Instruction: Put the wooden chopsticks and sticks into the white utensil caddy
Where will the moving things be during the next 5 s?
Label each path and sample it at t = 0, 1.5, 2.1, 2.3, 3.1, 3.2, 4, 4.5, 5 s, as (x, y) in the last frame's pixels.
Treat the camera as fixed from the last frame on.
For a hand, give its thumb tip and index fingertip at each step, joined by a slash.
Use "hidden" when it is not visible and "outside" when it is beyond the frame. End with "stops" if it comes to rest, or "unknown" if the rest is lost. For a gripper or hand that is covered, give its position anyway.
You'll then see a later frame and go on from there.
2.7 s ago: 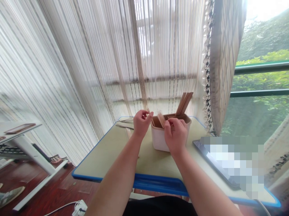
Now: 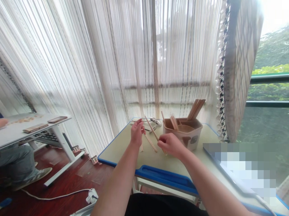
light wooden chopsticks: (151, 128) (152, 108) (163, 115) (164, 118) (165, 119) (164, 119) stops
right hand: (160, 143)/(163, 147) (162, 158)/(159, 160) (162, 158)/(157, 159) (161, 158)/(157, 158) (160, 158)/(157, 158) (159, 158)/(157, 157) (158, 149)/(159, 150) (157, 146)/(159, 153) (157, 147)/(157, 154)

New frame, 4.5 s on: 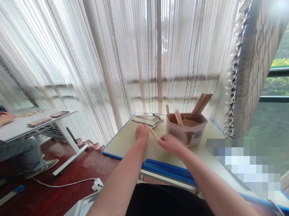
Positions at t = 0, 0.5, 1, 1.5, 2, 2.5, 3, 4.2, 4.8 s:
light wooden chopsticks: (154, 134) (154, 135) (152, 130) (151, 128) (150, 128) (149, 130) (151, 131) (153, 126) (159, 127)
left hand: (145, 126)/(146, 126) (147, 120)/(147, 119) (147, 118)/(146, 116) (148, 118)/(147, 115) (145, 117)/(144, 116) (143, 118)/(143, 117) (148, 121)/(147, 120) (147, 121)/(146, 121) (154, 125)/(155, 123)
right hand: (161, 141)/(163, 148) (160, 142)/(161, 149) (155, 142)/(157, 144) (154, 143)/(156, 144) (153, 139)/(155, 144) (155, 140)/(155, 143) (153, 138)/(154, 140) (159, 129)/(157, 127) (159, 131)/(156, 126)

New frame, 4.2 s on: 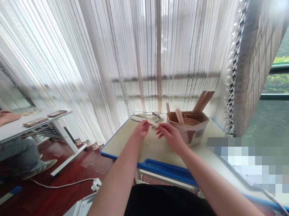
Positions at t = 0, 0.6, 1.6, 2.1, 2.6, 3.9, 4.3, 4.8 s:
light wooden chopsticks: (153, 124) (159, 126) (161, 131) (159, 125) (195, 87) (192, 94) (178, 101) (175, 105)
left hand: (147, 120)/(146, 120) (154, 123)/(154, 121) (151, 121)/(153, 116) (150, 119)/(147, 110) (152, 120)/(151, 118) (154, 107)/(152, 105) (176, 90)/(175, 89) (176, 93)/(175, 94)
right hand: (159, 128)/(157, 126) (160, 129)/(156, 124) (171, 124)/(167, 126) (159, 135)/(159, 139) (187, 93)/(183, 95) (185, 104)/(182, 106) (178, 114)/(179, 119) (178, 116)/(177, 121)

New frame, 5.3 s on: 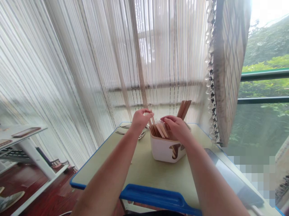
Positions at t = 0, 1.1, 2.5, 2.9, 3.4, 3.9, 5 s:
light wooden chopsticks: (131, 161) hidden (125, 149) (129, 150) (131, 150) (132, 151) (124, 147)
left hand: (153, 113)/(151, 113) (146, 109)/(148, 106) (127, 142)/(125, 143) (127, 142)/(127, 143) (123, 142)/(125, 139) (125, 142)/(126, 139) (123, 129)/(125, 129)
right hand: (166, 119)/(161, 121) (163, 116)/(161, 122) (130, 164)/(128, 163) (132, 160)/(133, 160) (139, 160)/(141, 160) (142, 158)/(141, 157) (127, 158)/(128, 161)

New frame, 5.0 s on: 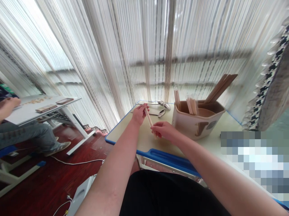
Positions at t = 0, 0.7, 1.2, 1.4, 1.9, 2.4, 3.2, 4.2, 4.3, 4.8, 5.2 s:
light wooden chopsticks: (149, 119) (152, 106) (164, 90) (166, 85) (179, 82) (182, 100) (182, 100) (181, 101) (180, 101) (180, 100) (178, 99)
left hand: (146, 103)/(147, 105) (143, 98)/(149, 98) (163, 86)/(160, 85) (160, 74)/(156, 73) (173, 75)/(169, 75) (177, 96)/(176, 96) (182, 88)/(179, 91) (183, 99)/(181, 99) (183, 99)/(180, 99) (185, 101)/(181, 101) (186, 102)/(172, 97)
right hand: (151, 128)/(152, 130) (157, 121)/(156, 123) (168, 113)/(166, 109) (180, 112)/(183, 101) (219, 103)/(224, 99) (222, 101)/(223, 99) (217, 101)/(219, 100) (222, 100)/(222, 99) (222, 99)/(222, 99) (221, 99)/(220, 100) (220, 100)/(219, 99)

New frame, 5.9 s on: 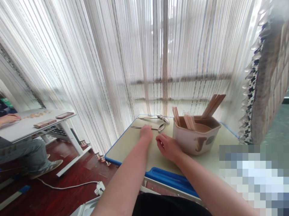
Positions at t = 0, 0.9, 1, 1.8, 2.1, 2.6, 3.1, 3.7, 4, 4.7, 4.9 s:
metal slotted spoon: (151, 128) (144, 126) (145, 125) (151, 127) (152, 128) (160, 126) hidden (281, 109) (256, 115) (231, 124) (231, 127)
left hand: (149, 130)/(151, 127) (147, 124)/(148, 124) (147, 123)/(149, 123) (149, 127)/(151, 128) (149, 128)/(151, 129) (157, 126)/(157, 127) (248, 117)/(251, 116) (231, 115)/(232, 115) (223, 127)/(225, 125) (206, 131)/(213, 131) (211, 130)/(214, 132)
right hand: (159, 141)/(157, 141) (160, 138)/(159, 136) (160, 136)/(159, 134) (162, 131)/(164, 123) (157, 135)/(165, 122) (173, 137)/(178, 114) unknown

